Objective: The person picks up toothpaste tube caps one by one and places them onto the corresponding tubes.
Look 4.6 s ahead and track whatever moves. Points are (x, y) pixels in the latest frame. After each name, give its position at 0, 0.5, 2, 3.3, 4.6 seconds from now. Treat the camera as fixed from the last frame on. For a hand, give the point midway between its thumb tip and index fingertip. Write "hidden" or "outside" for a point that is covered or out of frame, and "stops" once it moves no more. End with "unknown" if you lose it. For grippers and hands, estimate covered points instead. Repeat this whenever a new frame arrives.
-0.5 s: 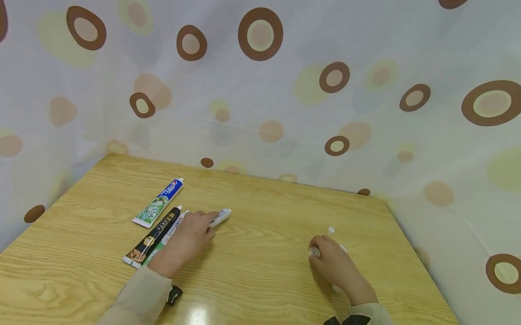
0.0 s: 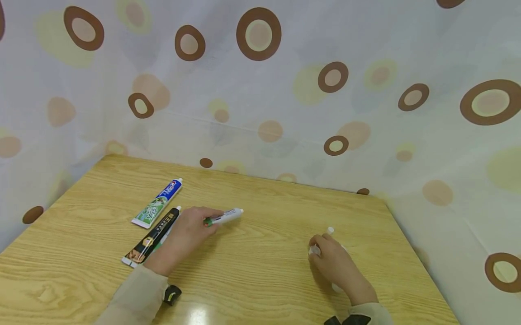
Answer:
white and green toothpaste tube: (217, 218) (218, 216) (257, 216) (261, 218) (263, 219)
white toothpaste cap: (314, 250) (318, 241) (296, 220) stops
left hand: (230, 218) (229, 217) (263, 213) stops
right hand: (313, 247) (318, 238) (298, 216) stops

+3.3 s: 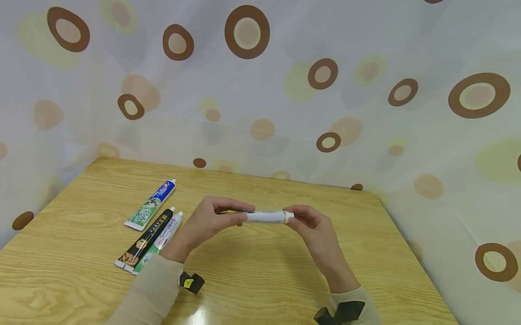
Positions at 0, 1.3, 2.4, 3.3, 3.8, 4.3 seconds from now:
white and green toothpaste tube: (253, 217) (255, 218) (254, 220) (255, 224) (248, 237) (253, 233)
white toothpaste cap: (289, 217) (291, 217) (289, 222) (288, 223) (285, 226) (284, 226)
left hand: (257, 211) (257, 214) (256, 217) (256, 223) (259, 226) (263, 232)

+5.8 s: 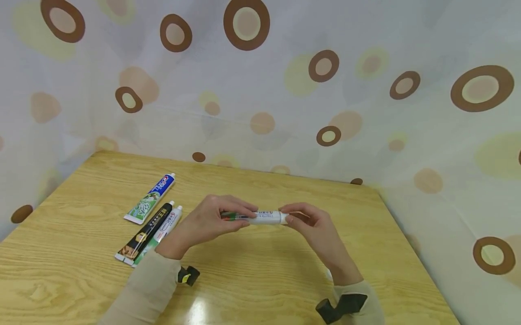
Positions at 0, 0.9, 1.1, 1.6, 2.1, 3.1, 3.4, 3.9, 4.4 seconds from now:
white and green toothpaste tube: (254, 218) (254, 218) (254, 219) (254, 217) (253, 216) (254, 218) (254, 219) (259, 212) (265, 204)
white toothpaste cap: (284, 218) (286, 219) (286, 219) (285, 217) (283, 216) (286, 218) (285, 217) (289, 213) (292, 206)
left hand: (258, 220) (258, 220) (259, 220) (258, 218) (258, 216) (259, 220) (259, 221) (264, 212) (267, 205)

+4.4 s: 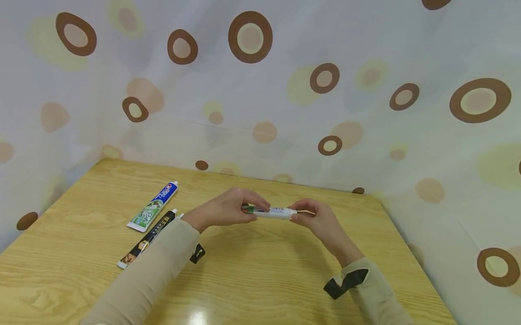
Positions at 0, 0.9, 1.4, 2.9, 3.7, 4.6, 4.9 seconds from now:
white and green toothpaste tube: (267, 212) (270, 203) (268, 202) (261, 207) stops
white toothpaste cap: (294, 214) (291, 205) (288, 203) (287, 208) stops
left hand: (269, 213) (271, 202) (271, 201) (255, 193) (199, 194) (180, 240) (181, 242)
right hand: (295, 211) (293, 201) (290, 200) (306, 203) (326, 223) (333, 266) (329, 278)

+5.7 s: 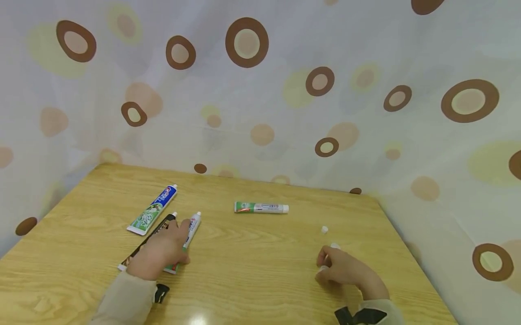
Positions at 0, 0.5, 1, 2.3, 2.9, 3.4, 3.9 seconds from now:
white and green toothpaste tube: (186, 243) (191, 236) (195, 227) (203, 228) (222, 219) (235, 210) (249, 220)
white toothpaste cap: (323, 270) (324, 269) (323, 268) (319, 254) (306, 234) (292, 221) (290, 219)
left hand: (198, 236) (203, 233) (208, 222) (216, 224) (230, 217) (244, 209) (254, 219)
right hand: (323, 268) (324, 267) (323, 267) (318, 251) (304, 230) (293, 218) (291, 215)

